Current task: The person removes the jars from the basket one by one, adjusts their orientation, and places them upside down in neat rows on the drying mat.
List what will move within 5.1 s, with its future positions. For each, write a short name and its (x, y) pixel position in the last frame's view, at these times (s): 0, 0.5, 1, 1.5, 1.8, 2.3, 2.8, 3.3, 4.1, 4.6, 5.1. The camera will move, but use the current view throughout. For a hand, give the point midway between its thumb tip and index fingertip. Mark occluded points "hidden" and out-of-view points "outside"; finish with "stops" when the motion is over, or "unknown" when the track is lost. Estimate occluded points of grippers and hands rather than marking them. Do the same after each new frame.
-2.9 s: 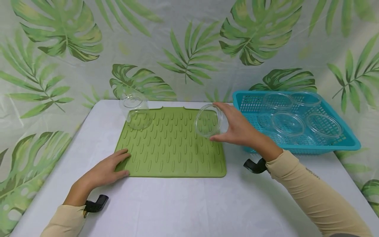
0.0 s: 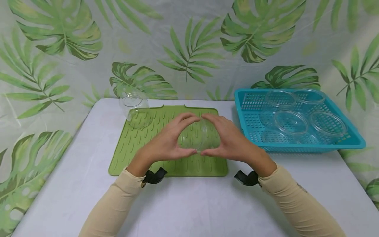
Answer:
clear plastic jar: (200, 135) (200, 138) (199, 139) (199, 137) (199, 135) (201, 132) (206, 126) (207, 123) (199, 118) (190, 111) (181, 107)
left hand: (201, 134) (190, 137) (187, 137) (185, 134) (182, 132) (171, 137) (143, 151) (132, 157) (132, 163) stops
right hand: (204, 134) (207, 139) (209, 139) (212, 137) (212, 134) (217, 130) (224, 121) (220, 117) (208, 109) (195, 103) (185, 98)

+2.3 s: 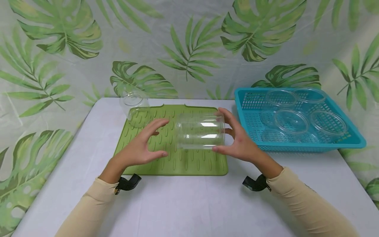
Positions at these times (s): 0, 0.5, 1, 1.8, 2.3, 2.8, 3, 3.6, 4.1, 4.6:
clear plastic jar: (201, 131) (206, 125) (207, 122) (200, 117) (190, 110) (182, 107) (180, 106) (174, 108) (171, 109) (168, 110)
left hand: (172, 136) (143, 150) (132, 155) (133, 161) stops
right hand: (217, 129) (225, 120) (220, 116) (209, 108) (195, 102) (185, 97) (183, 93) (176, 96) (174, 98) (171, 101)

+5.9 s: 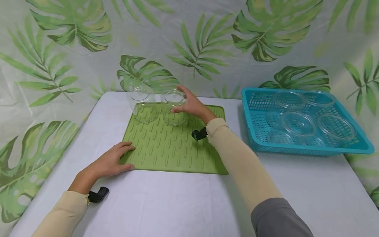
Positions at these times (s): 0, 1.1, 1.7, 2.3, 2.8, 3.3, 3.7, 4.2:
clear plastic jar: (291, 130) (291, 130) (291, 130) (291, 130) (289, 129) (290, 124) (289, 120) (288, 116)
right hand: (176, 98) (251, 101) (307, 113) (300, 126) (297, 125) (299, 116) (297, 112) (294, 109)

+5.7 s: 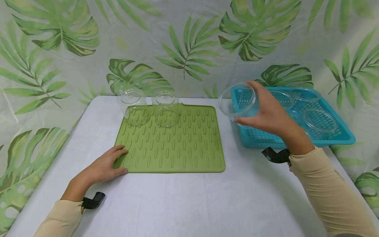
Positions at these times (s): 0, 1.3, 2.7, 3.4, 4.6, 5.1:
clear plastic jar: (237, 101) (192, 121) (187, 125) (184, 127) (184, 135) (182, 131)
right hand: (242, 101) (195, 121) (190, 125) (187, 128) (193, 135) (195, 129)

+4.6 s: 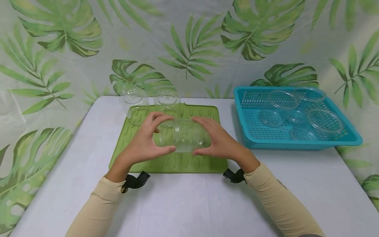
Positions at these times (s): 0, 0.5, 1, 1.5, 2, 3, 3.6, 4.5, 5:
clear plastic jar: (185, 135) (184, 132) (186, 126) (186, 121) (188, 122) (203, 110) (204, 107) (200, 109) (200, 109)
left hand: (177, 133) (171, 128) (170, 120) (171, 117) (169, 122) (149, 143) (137, 151) (131, 156) (131, 156)
right hand: (195, 135) (197, 130) (203, 121) (208, 116) (211, 116) (214, 100) (211, 96) (207, 100) (206, 100)

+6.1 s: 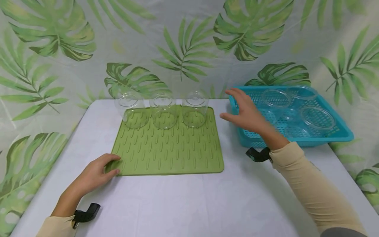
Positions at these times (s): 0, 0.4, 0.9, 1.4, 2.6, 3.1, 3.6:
right hand: (226, 102) (265, 105) (299, 104) (316, 112) (319, 120) (319, 118) (321, 118)

